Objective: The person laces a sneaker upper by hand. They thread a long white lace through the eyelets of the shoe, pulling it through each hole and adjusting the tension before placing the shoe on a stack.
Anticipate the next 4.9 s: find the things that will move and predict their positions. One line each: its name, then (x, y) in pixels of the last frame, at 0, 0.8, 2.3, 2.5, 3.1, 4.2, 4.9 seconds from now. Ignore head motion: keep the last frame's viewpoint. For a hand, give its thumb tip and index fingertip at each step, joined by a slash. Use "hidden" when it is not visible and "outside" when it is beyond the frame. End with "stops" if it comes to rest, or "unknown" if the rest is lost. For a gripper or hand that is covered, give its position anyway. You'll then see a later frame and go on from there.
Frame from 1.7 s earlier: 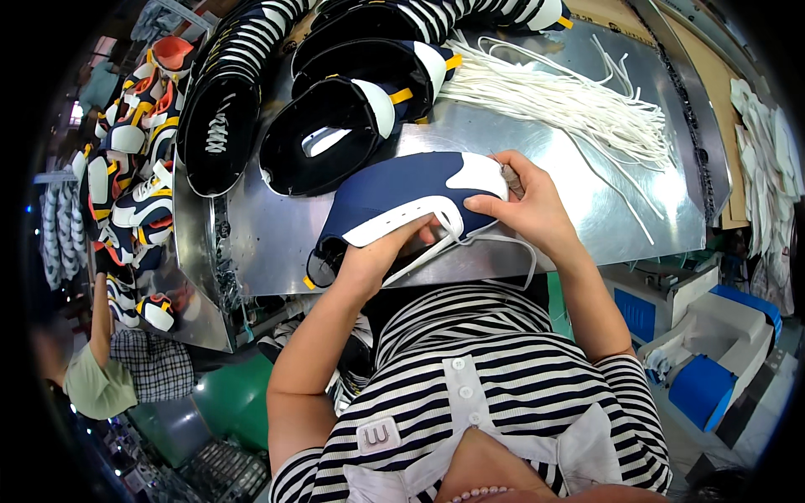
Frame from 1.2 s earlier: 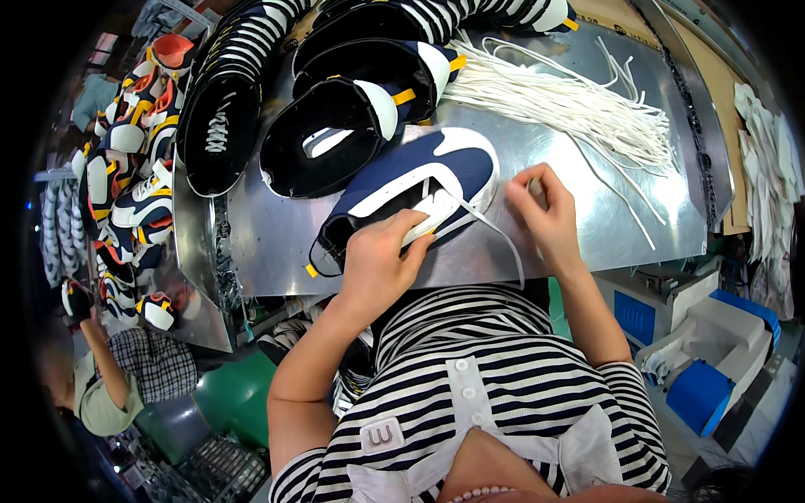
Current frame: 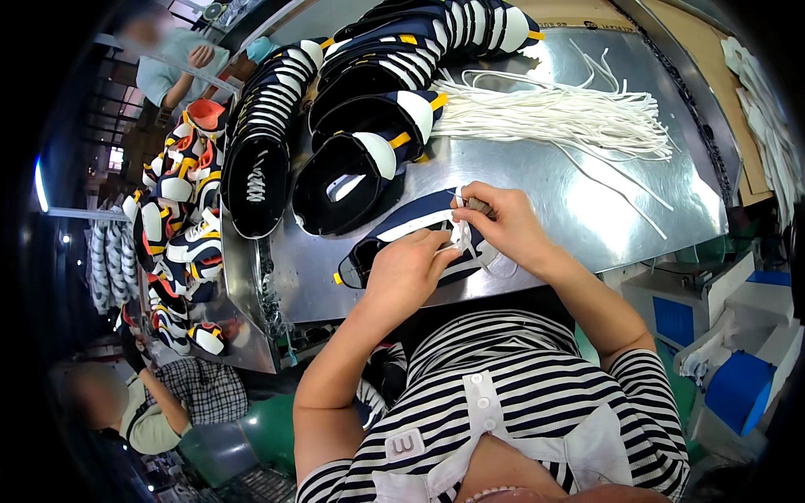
navy and white sneaker upper: (415, 233) (431, 236) (462, 184) (437, 196) stops
white shoelace: (463, 235) (465, 240) (508, 167) (508, 167) hidden hidden hidden
translucent plastic box: hidden hidden hidden hidden (352, 305) (376, 230) (399, 225)
left hand: (454, 252)/(448, 240) (462, 242)/(454, 241) (484, 231)/(490, 203) (472, 310)/(467, 289) (452, 403)/(448, 396) (400, 230)/(385, 228) (414, 228)/(392, 206)
right hand: (455, 215)/(459, 207) (479, 250)/(488, 247) (557, 159)/(557, 146) (565, 166)/(567, 150) (485, 339)/(470, 331) (378, 210)/(377, 195) (402, 200)/(399, 188)

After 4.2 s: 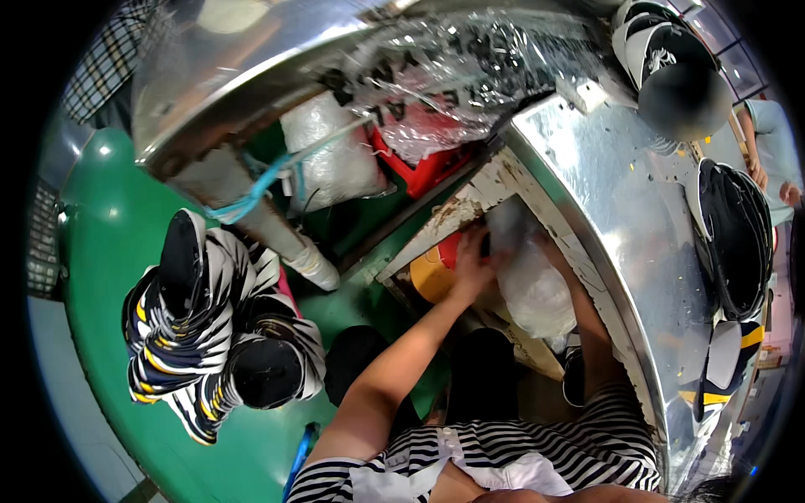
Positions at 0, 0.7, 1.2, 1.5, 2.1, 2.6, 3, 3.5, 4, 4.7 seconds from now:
translucent plastic box: (509, 226) (549, 267) (505, 248) (505, 248) (554, 180) (540, 194) (512, 218) stops
red bag: (450, 249) (450, 249) (450, 249) (450, 249) (481, 234) (490, 253) (472, 252) (470, 242) (476, 250) (484, 246)
left hand: (506, 255)/(487, 227) (540, 284)/(541, 234) (481, 296)/(448, 258) (437, 230)/(420, 211) (428, 257)/(412, 229) (458, 271)/(465, 262) (432, 277)/(440, 269) (437, 281)/(447, 265) (444, 278)/(453, 265) (479, 262)/(472, 248)
right hand: (525, 214)/(534, 202) (558, 246)/(562, 233) (557, 279)/(557, 264) (540, 278)/(535, 260) (518, 200)/(518, 188) (501, 226)/(495, 218) (476, 226)/(474, 218) (471, 219)/(477, 219) (476, 216)/(479, 207) (514, 251)/(514, 242)

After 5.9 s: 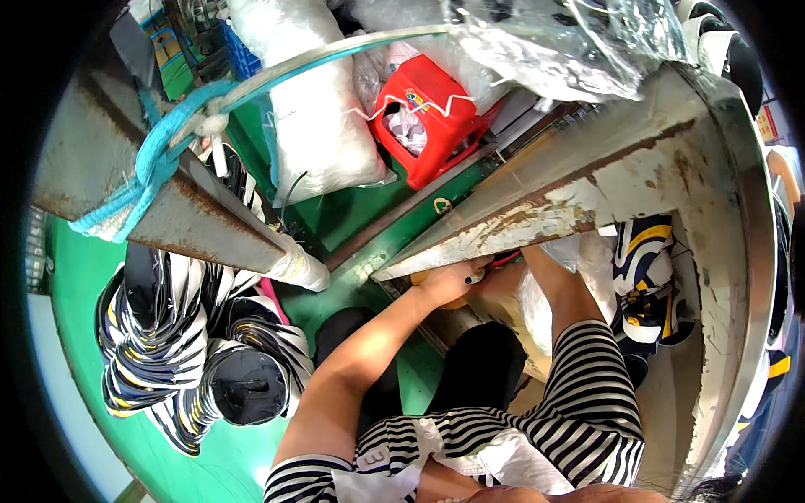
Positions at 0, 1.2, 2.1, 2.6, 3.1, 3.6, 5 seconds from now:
small metal lacing tool: hidden hidden (693, 358) (785, 324) hidden hidden (722, 439)
scissors: hidden hidden outside hidden hidden hidden (788, 313)
left hand: (481, 276)/(487, 257) (443, 304)/(451, 280) outside unknown
right hand: (508, 195)/(511, 193) (519, 241)/(506, 238) unknown

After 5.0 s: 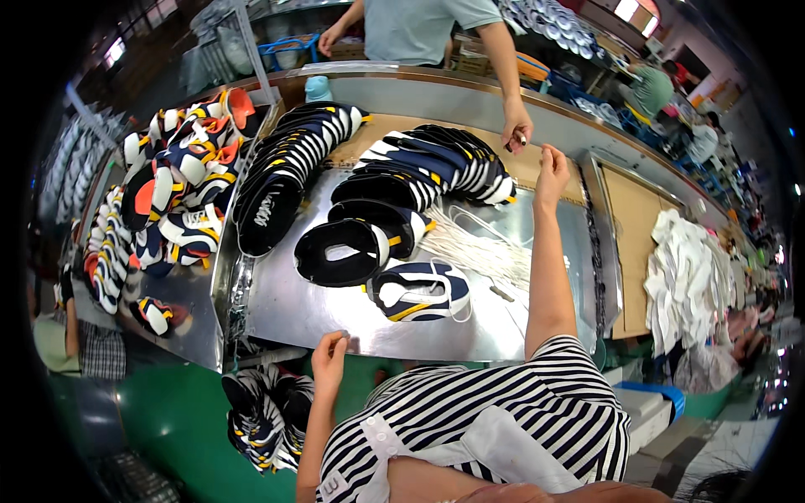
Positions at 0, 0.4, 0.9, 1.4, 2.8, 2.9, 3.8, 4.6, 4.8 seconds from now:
navy and white sneaker upper: (419, 290) (419, 290) (419, 290) (419, 290) (420, 291) (419, 282) (383, 242) (347, 241) (389, 266)
white shoelace: (443, 288) (443, 288) (443, 288) (443, 288) (443, 288) (443, 288) (418, 274) (407, 311) (421, 365)
small metal lacing tool: (501, 293) hidden hidden hidden (493, 294) (494, 285) hidden (470, 344) (462, 347)
blue chair with beige cushion: (405, 465) (405, 465) (406, 487) (397, 467) hidden hidden hidden hidden hidden
left hand: (343, 342)/(343, 336) (350, 415)/(347, 411) (432, 468)/(427, 466) (414, 435)/(409, 434) (408, 326)/(411, 313) (425, 307)/(427, 293) (399, 286)/(401, 285) (374, 306)/(375, 309) (412, 342)/(416, 345)
right hand: (544, 151)/(539, 148) (432, 318)/(423, 311) (444, 343)/(422, 333) (430, 360)/(407, 348) (495, 299)/(495, 290) (495, 288)/(494, 281) (440, 299)/(446, 287) (451, 342)/(452, 317) (439, 341)/(437, 321)

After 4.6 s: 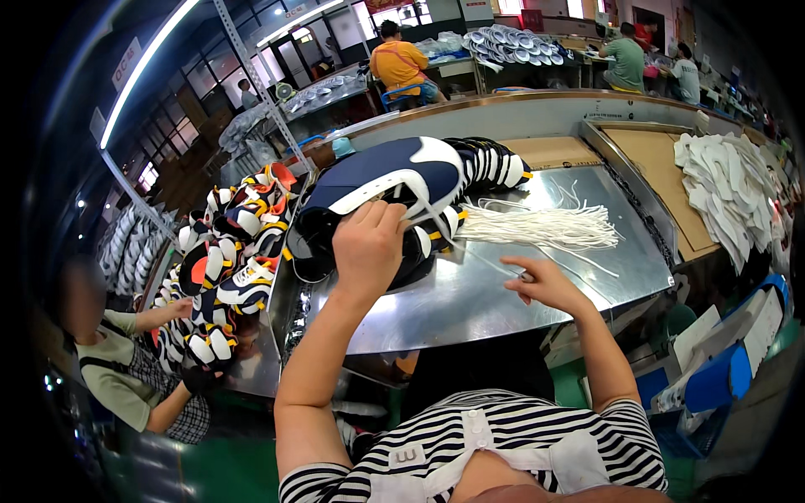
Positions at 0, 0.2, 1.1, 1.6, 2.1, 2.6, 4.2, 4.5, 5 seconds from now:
navy and white sneaker upper: (377, 195) (415, 204) (451, 293) (449, 292) (454, 295) (458, 292) (428, 298) (438, 291) (448, 287)
white shoelace: (430, 211) (461, 265) (487, 288) (491, 288) (486, 281) (483, 289) (473, 322) (472, 327) (476, 317)
small metal lacing tool: (526, 275) (507, 255) (513, 283) (516, 269) (495, 267) hidden (506, 284) stops
left hand: (404, 223)/(401, 215) (445, 245)/(445, 235) (468, 305)/(468, 297) (465, 296)/(463, 294) (480, 299)/(467, 303) (483, 295)/(469, 299) (448, 309)/(452, 313) (466, 313)/(467, 322) (457, 303)/(456, 304)
right hand: (507, 284)/(502, 265) (483, 263)/(479, 250) (489, 283)/(487, 280) (492, 275)/(487, 269) (490, 270)/(494, 259) (494, 308)/(497, 308) (492, 300)/(492, 269) (482, 299)/(488, 271) (485, 290)/(491, 280)

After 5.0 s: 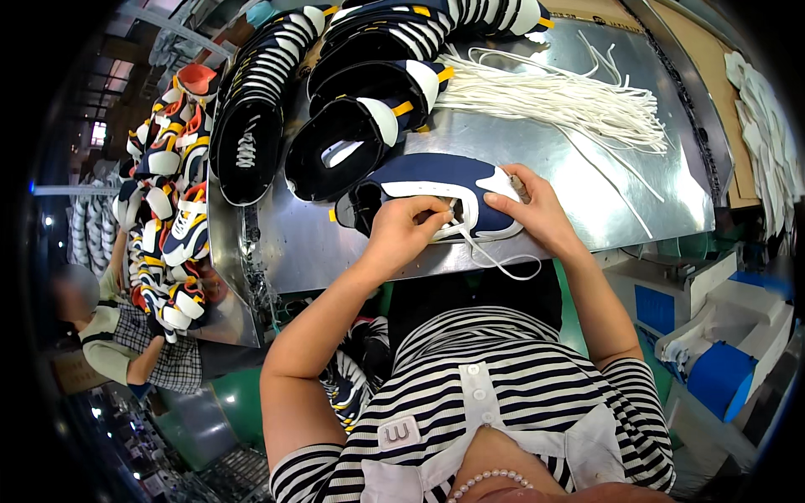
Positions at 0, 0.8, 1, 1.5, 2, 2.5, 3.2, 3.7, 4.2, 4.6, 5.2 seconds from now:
navy and white sneaker upper: (430, 199) (469, 195) (461, 196) (461, 196) (461, 196) (428, 219) (437, 211) (440, 212) (440, 210) (447, 211) (448, 204)
white shoelace: (473, 241) (419, 199) (452, 194) (459, 195) (473, 217) (466, 214) (478, 233) (473, 227) (478, 231) (404, 203) (460, 220)
small metal lacing tool: (518, 186) (548, 191) (573, 187) (485, 163) (593, 227) (488, 193) hidden hidden (484, 176) hidden hidden
left hand: (445, 217)/(443, 215) (340, 223)/(342, 223) (422, 199)/(421, 192) (454, 212)/(452, 206) (449, 204)/(448, 197) (433, 188)/(443, 208) (458, 213)/(450, 206) (460, 223)/(461, 213) (469, 213)/(464, 202) (277, 254)/(286, 225) (457, 231)/(439, 219)
right hand: (487, 198)/(494, 176) (530, 194)/(538, 173) (550, 179)/(562, 164) (467, 174)/(476, 143) (555, 239)/(543, 208) (467, 197)/(475, 173) (490, 218)/(494, 213) (480, 217)/(488, 206) (481, 181)/(480, 167) (483, 170)/(490, 158) (490, 241)/(488, 227)

